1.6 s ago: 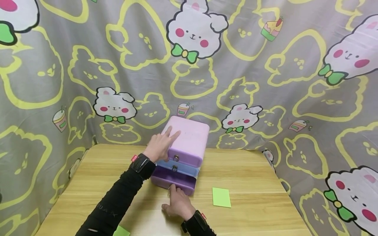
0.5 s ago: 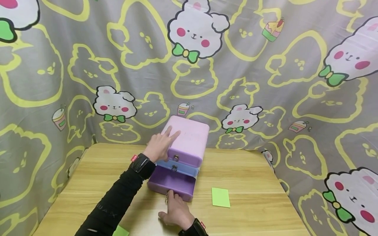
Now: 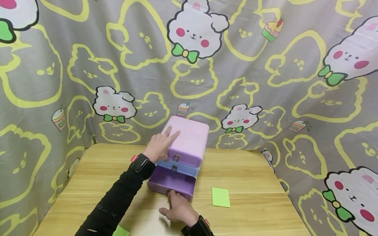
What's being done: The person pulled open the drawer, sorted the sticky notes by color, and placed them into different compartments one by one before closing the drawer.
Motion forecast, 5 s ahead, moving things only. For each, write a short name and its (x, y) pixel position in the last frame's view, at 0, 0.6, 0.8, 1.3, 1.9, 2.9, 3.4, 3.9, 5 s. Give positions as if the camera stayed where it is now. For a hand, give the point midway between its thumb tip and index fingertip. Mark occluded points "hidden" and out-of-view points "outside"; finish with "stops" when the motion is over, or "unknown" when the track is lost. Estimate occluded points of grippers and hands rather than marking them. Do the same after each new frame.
right hand: (164, 206) (194, 189) (203, 185) (216, 184) (220, 191) (222, 192) (222, 194) (221, 195) (223, 192)

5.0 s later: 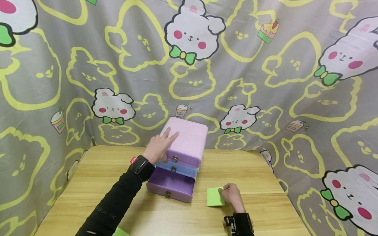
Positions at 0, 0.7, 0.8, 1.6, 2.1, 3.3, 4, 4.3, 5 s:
green sticky note: (216, 197) (216, 190) (216, 187) (213, 179) (202, 178) (181, 181) (177, 184) (175, 185) (174, 188)
right hand: (222, 193) (224, 186) (225, 184) (223, 176) (211, 175) (188, 183) (183, 186) stops

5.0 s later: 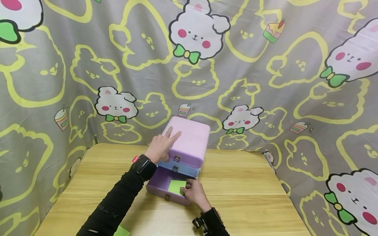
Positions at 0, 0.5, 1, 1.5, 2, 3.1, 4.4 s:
left hand: (175, 147) (175, 147) (176, 147) (176, 147) (175, 147) (174, 147) (132, 181)
right hand: (183, 187) (183, 186) (179, 185) (182, 170) (195, 145) unknown

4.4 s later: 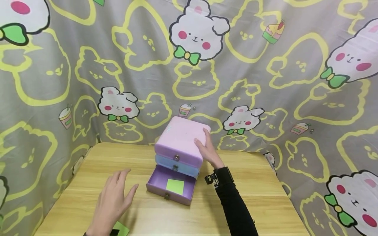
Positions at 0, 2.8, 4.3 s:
green sticky note: (121, 229) hidden (126, 204)

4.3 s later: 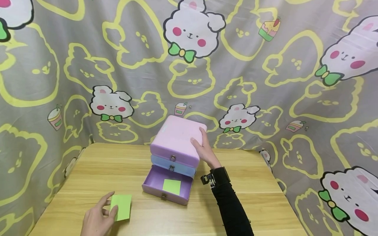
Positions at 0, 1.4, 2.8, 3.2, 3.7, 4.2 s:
green sticky note: (121, 207) (130, 187) (142, 177) (146, 176) (151, 176) (154, 176)
left hand: (114, 202) (123, 183) (135, 174) (139, 172) (145, 172) (148, 172)

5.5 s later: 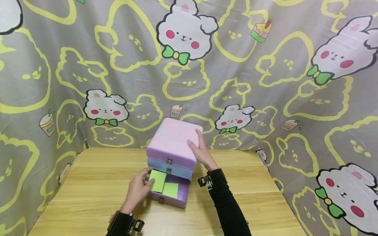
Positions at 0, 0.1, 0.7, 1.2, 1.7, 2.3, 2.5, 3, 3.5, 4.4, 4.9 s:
purple drawer: (165, 191) (165, 191) (165, 191) (165, 191) (165, 191) (165, 191) (165, 191) (164, 190) (164, 189) (168, 182) (169, 179)
green sticky note: (157, 181) (159, 182) (163, 185) (166, 187) (165, 186) (165, 186) (165, 186) (165, 186) (165, 186) (165, 186) hidden
left hand: (153, 176) (154, 176) (158, 183) (160, 185) (161, 182) (157, 192) (158, 205) (158, 207) (160, 203) (164, 190) (165, 186)

